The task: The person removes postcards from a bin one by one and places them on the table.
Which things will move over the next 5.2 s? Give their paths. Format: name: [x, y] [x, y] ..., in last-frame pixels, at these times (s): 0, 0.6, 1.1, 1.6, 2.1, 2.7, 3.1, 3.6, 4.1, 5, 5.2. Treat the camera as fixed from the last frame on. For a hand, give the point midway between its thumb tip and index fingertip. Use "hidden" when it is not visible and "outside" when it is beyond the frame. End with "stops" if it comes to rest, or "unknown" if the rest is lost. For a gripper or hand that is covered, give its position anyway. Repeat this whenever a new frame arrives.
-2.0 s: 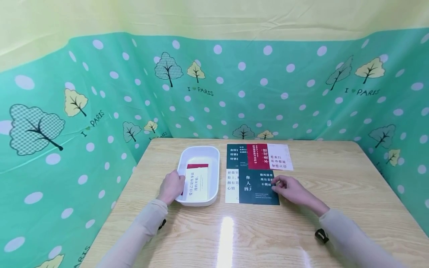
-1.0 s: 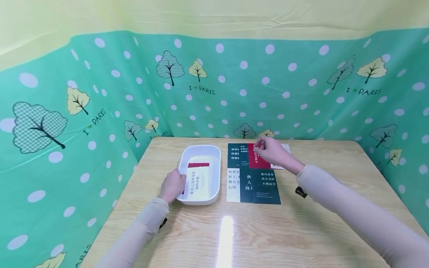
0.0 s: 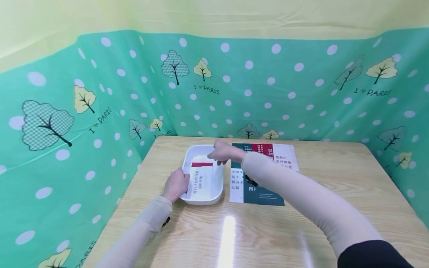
white postcard with gray text: [200, 184] [200, 184] [197, 181] [196, 179] [198, 178] [204, 178] [205, 179] [207, 179] [208, 176] [215, 168] [218, 166]
red postcard with white text: [202, 165] [202, 165] [202, 165] [196, 162] [198, 194] [204, 190] [206, 185] stops
right hand: [207, 155] [195, 171] [200, 167] [205, 171] [204, 175] [209, 169] [210, 171] [211, 171] [212, 168] [222, 164] [224, 162]

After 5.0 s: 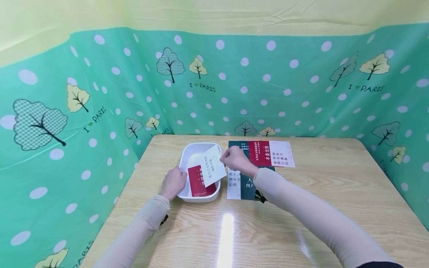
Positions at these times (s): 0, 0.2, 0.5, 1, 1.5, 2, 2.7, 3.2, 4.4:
white postcard with gray text: [212, 166] [215, 164] [220, 160] [229, 160] [238, 160] [246, 165] [259, 168] [265, 173] [275, 180]
right hand: [218, 162] [221, 160] [227, 157] [237, 157] [247, 158] [255, 162] [269, 168] [275, 172] [288, 180]

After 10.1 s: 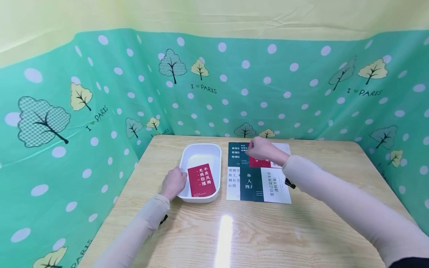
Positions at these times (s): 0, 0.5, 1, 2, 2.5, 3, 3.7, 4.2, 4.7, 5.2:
red postcard with white text: [202, 180] [202, 180] [201, 181] [195, 180] [193, 177] [196, 177] [203, 173] [206, 171] [214, 169] [225, 167]
right hand: [248, 154] [209, 157] [197, 171] [195, 173] [199, 172] [200, 173] [207, 168] [213, 165] [221, 163] [232, 162]

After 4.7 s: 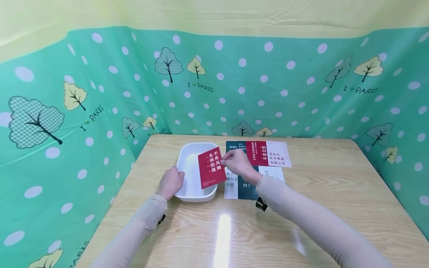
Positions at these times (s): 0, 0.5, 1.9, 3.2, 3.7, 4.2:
red postcard with white text: [212, 168] [222, 166] [247, 169] [280, 179] [285, 183] [287, 184]
right hand: [219, 162] [229, 161] [257, 164] [292, 177] [296, 182] [298, 184]

